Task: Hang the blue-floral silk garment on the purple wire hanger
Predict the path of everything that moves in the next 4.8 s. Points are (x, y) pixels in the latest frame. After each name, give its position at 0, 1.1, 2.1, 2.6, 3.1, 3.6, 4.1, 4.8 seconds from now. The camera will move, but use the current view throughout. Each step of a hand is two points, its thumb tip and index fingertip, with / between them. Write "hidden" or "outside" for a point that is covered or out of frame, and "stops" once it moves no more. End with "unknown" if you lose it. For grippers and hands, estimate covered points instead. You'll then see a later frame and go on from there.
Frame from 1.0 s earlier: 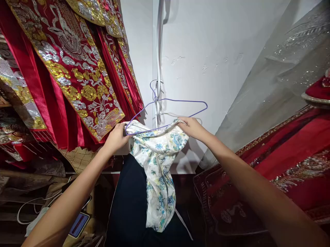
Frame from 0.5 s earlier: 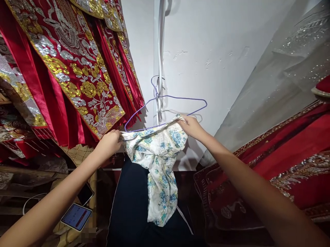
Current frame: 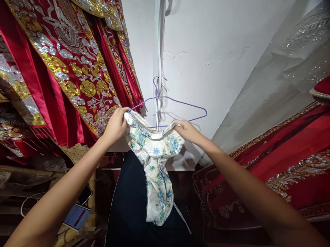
white blue-floral silk garment: (155, 159) (153, 148) (163, 146) (145, 171) (151, 147) (154, 151) (155, 154) (157, 153)
purple wire hanger: (163, 108) (156, 97) (146, 89) (125, 111) (162, 104) (160, 106) (164, 108) (165, 109)
left hand: (127, 117)/(132, 110) (129, 108)/(130, 108) (129, 123)/(127, 118) (144, 116)/(144, 116) unknown
right hand: (173, 127)/(171, 130) (174, 127)/(169, 126) (200, 93)/(191, 96) (170, 164)/(160, 137) (189, 125)/(191, 101) (181, 124)/(179, 104) (198, 118)/(193, 122) (163, 163)/(166, 171)

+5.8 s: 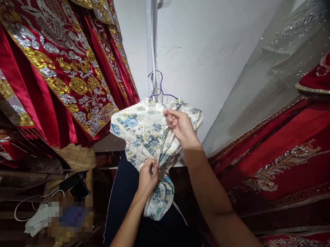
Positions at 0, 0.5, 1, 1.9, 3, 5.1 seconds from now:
white blue-floral silk garment: (154, 148) (157, 150) (152, 153) (159, 172) (159, 162) (163, 147)
purple wire hanger: (161, 95) (161, 95) (152, 106) (163, 104) (163, 104) (153, 90)
left hand: (159, 165)/(159, 169) (158, 111)/(159, 113) (108, 119)/(109, 126) (159, 137)/(161, 134) (128, 143)/(130, 143) (143, 99)/(143, 99)
right hand: (167, 109)/(165, 114) (160, 112)/(157, 120) (160, 142)/(160, 150) unknown

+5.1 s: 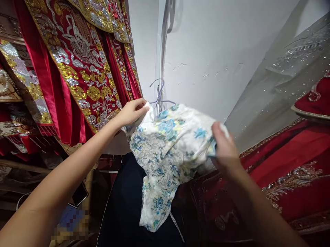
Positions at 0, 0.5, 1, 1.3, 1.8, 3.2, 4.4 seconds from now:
white blue-floral silk garment: (163, 154) (129, 187) (152, 151) (152, 159) (149, 156) (152, 154) (151, 157)
purple wire hanger: (158, 101) (137, 124) (151, 102) (155, 112) (157, 103) (155, 113) (155, 113)
left hand: (149, 108)/(149, 108) (151, 114)/(160, 128) unknown
right hand: (210, 128)/(199, 122) (161, 151)/(164, 124) (172, 115)/(175, 107) (176, 130)/(178, 115) (153, 157)/(154, 165) (154, 163)/(157, 170) (156, 127)/(159, 131)

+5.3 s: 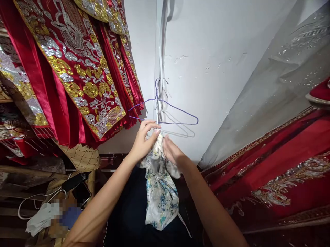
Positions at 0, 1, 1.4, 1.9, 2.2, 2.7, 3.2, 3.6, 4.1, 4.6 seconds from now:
white blue-floral silk garment: (160, 182) (160, 162) (163, 162) (169, 150) (168, 154) (171, 156) (148, 192) (149, 190) (156, 176) (162, 156)
purple wire hanger: (161, 109) (163, 109) (161, 109) (158, 99) (155, 100) (149, 97) (141, 137) (145, 137) (163, 137) (169, 105)
left hand: (159, 131)/(161, 128) (133, 125)/(131, 127) (134, 115)/(138, 115) (134, 109)/(136, 106) (137, 109)/(140, 105) (140, 96)/(143, 99) (155, 110)/(155, 122) (156, 108)/(156, 121) (148, 105)/(154, 104) (145, 110)/(148, 107)

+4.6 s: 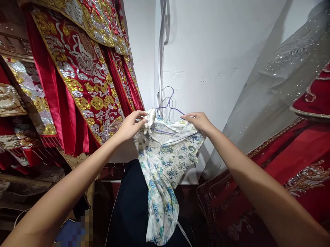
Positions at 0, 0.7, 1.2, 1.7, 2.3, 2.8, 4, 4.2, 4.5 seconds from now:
white blue-floral silk garment: (162, 165) (162, 158) (155, 167) (156, 168) (163, 157) (161, 160) (161, 161) (160, 161) (172, 171)
purple wire hanger: (168, 115) (166, 110) (161, 116) (163, 118) (166, 118) (165, 119) (166, 114) (159, 119) (163, 119)
left hand: (146, 120)/(148, 117) (147, 116)/(150, 110) (146, 128)/(147, 132) (147, 136)/(151, 135) (161, 172)/(160, 165) (162, 171)/(162, 171) (143, 111)/(144, 112) (120, 129)/(122, 136) (150, 153)/(149, 155)
right hand: (182, 117)/(182, 118) (178, 114)/(176, 120) (175, 121)/(170, 109) unknown

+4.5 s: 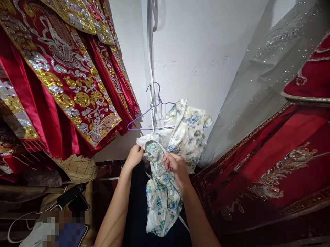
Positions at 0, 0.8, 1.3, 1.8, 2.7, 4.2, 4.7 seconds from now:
white blue-floral silk garment: (168, 165) (162, 180) (163, 184) (164, 181) (162, 169) (161, 154) (171, 150)
purple wire hanger: (156, 113) (154, 114) (154, 114) (154, 114) (167, 112) (156, 104) (170, 92)
left hand: (146, 149)/(144, 151) (154, 151)/(158, 148) (144, 164)/(146, 157) (159, 167)/(160, 163) (124, 140)/(131, 139) (136, 113)/(128, 123) (143, 105)/(141, 96)
right hand: (165, 153)/(163, 163) (164, 139)/(161, 137) (177, 140)/(173, 140) (166, 135)/(158, 126) (188, 128)/(194, 133) unknown

